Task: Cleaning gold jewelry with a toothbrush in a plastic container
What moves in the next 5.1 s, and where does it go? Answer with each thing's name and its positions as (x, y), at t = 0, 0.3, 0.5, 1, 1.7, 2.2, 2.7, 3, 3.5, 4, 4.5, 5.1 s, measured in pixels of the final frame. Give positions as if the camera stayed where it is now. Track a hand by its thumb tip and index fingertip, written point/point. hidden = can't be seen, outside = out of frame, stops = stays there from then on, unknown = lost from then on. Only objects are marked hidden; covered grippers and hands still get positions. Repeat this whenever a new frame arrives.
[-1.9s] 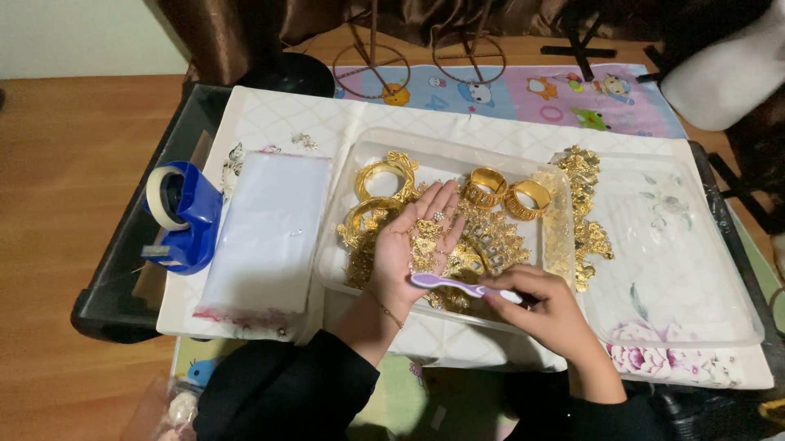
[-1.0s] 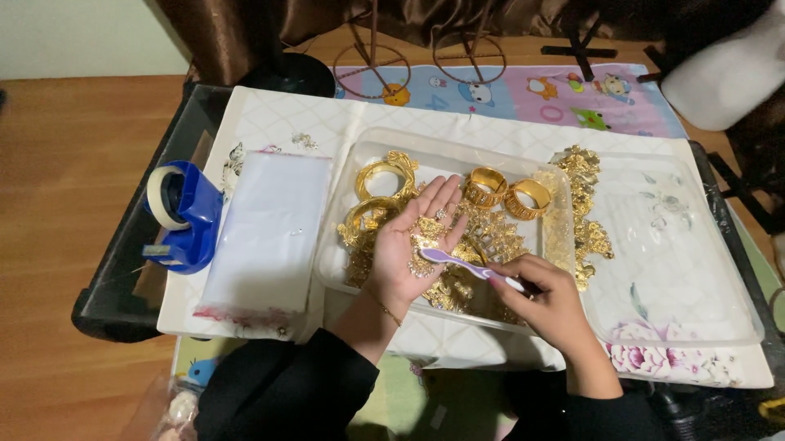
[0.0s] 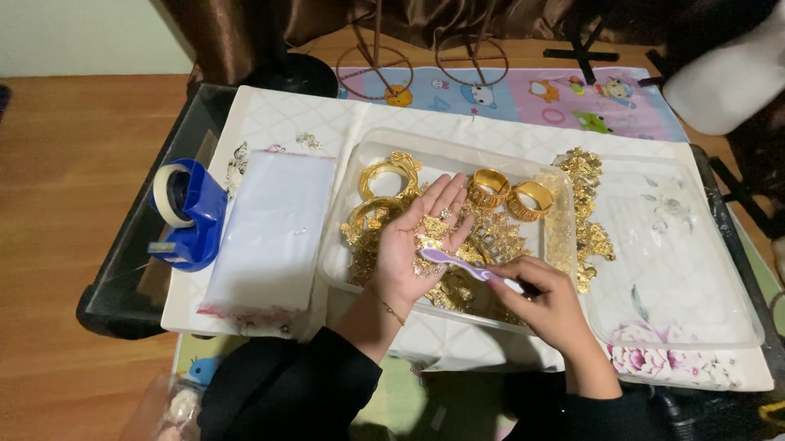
purple and white toothbrush: (478, 272) (472, 284) (495, 249) (481, 252) (492, 269) (487, 269) (481, 267) (473, 270) (478, 246) (442, 244) (462, 241) (455, 255)
ornate gold pendant jewelry piece: (430, 243) (430, 240) (431, 250) (440, 253) (431, 243) (433, 243) (434, 246) (435, 249) (439, 253) (452, 280) (461, 286) (461, 290)
left hand: (417, 199)/(445, 174) (418, 199)/(444, 174) (421, 202)/(450, 176) (431, 204)/(459, 179) (421, 193)/(447, 166) (426, 198)/(454, 171) (424, 197)/(451, 172) (426, 198)/(453, 175) (413, 197)/(457, 185) (412, 214)/(476, 203) (428, 220)/(489, 208) (431, 219)/(491, 207)
right hand: (492, 292)/(492, 280) (488, 298)/(486, 286) (486, 283)/(492, 262) (463, 283)/(466, 269) (507, 284)/(509, 283) (503, 284)/(500, 283) (495, 286)/(494, 283) (487, 284)/(489, 281) (480, 274)/(484, 259) (455, 274)/(453, 255) (455, 269)/(458, 265) (466, 288)/(464, 268)

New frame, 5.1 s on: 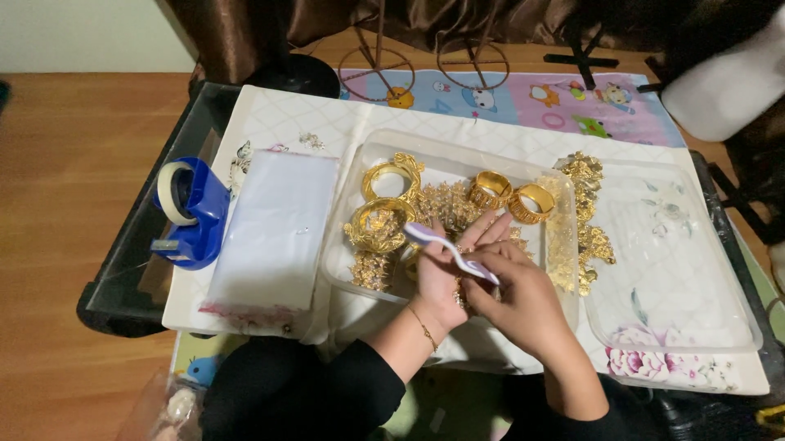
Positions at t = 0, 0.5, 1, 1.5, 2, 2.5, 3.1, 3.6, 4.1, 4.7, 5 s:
purple and white toothbrush: (456, 255) (451, 250) (499, 231) (481, 258) (484, 254) (490, 250) (486, 253) (483, 265) (470, 282) (473, 274) (469, 280)
ornate gold pendant jewelry piece: (461, 289) (466, 295) (459, 264) (436, 252) (443, 254) (441, 250) (441, 251) (437, 242) (430, 243) stops
left hand: (432, 219)/(492, 208) (440, 221)/(501, 216) (424, 213)/(481, 198) (395, 197)/(449, 176) (412, 197)/(469, 182) (434, 207)/(467, 183) (435, 201)/(471, 183) (424, 196)/(460, 177) stops
right hand: (467, 288)/(464, 268) (456, 279)/(457, 269) (499, 265)/(502, 253) (499, 281)/(500, 269) (503, 274)/(504, 262) (513, 273)/(511, 264) (509, 272)/(512, 266) (506, 283)/(504, 275) (498, 294)/(496, 286) stops

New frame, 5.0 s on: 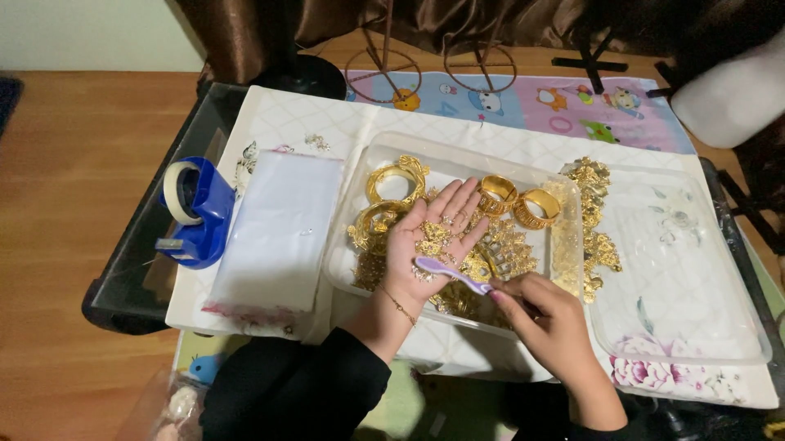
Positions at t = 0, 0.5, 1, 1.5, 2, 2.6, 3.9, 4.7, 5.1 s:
purple and white toothbrush: (473, 284) (499, 281) (471, 292) (475, 279) (479, 266) (474, 271) (480, 265) (480, 274) (470, 290)
right hand: (498, 300)/(497, 296) (522, 301)/(518, 295) (499, 303)/(495, 299) (498, 294)/(497, 289) (503, 288)/(502, 282) (495, 288)/(494, 281) (502, 286)/(502, 276) (500, 296)/(495, 289) (495, 299)/(491, 292)

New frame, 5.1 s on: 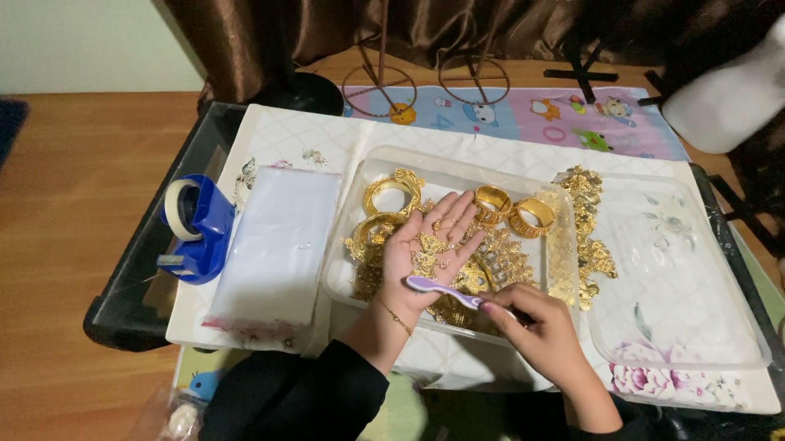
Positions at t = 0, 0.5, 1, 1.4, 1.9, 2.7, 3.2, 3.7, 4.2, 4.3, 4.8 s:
purple and white toothbrush: (465, 299) (457, 299) (463, 288) (475, 282) (484, 280) (476, 278) (479, 270) (504, 251) (508, 252) (496, 258) (481, 277)
left hand: (419, 209)/(456, 191) (424, 210)/(461, 194) (424, 210)/(460, 190) (422, 210)/(458, 192) (421, 211)/(461, 192) (428, 209)/(469, 194) (431, 210)/(471, 196) (431, 212)/(474, 198) (430, 210)/(472, 196) stops
right hand: (490, 307)/(486, 300) (483, 307)/(478, 300) (487, 303)/(484, 295) (497, 301)/(494, 295) (509, 296)/(505, 289) (501, 291)/(499, 282) (500, 289)/(500, 280) (518, 275)/(522, 271) (522, 275)/(528, 275) (518, 278)/(522, 275) (505, 288)/(503, 280)

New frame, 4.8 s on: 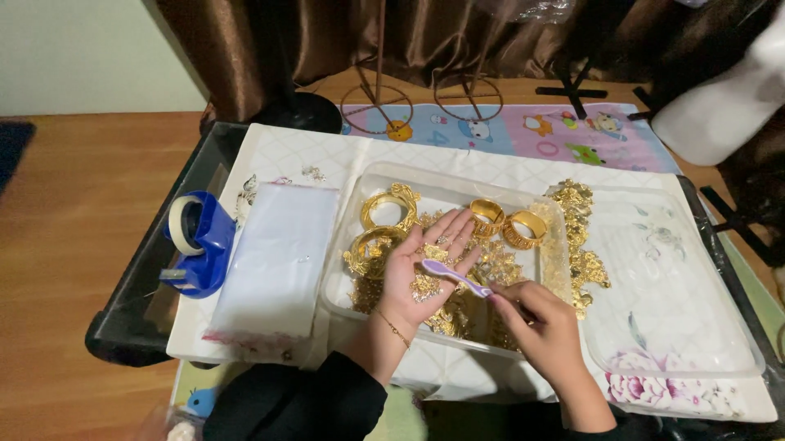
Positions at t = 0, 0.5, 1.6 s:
purple and white toothbrush: (475, 288) (469, 296) (458, 301)
right hand: (498, 298)/(496, 290) (490, 313)/(488, 307) (484, 312)/(480, 302)

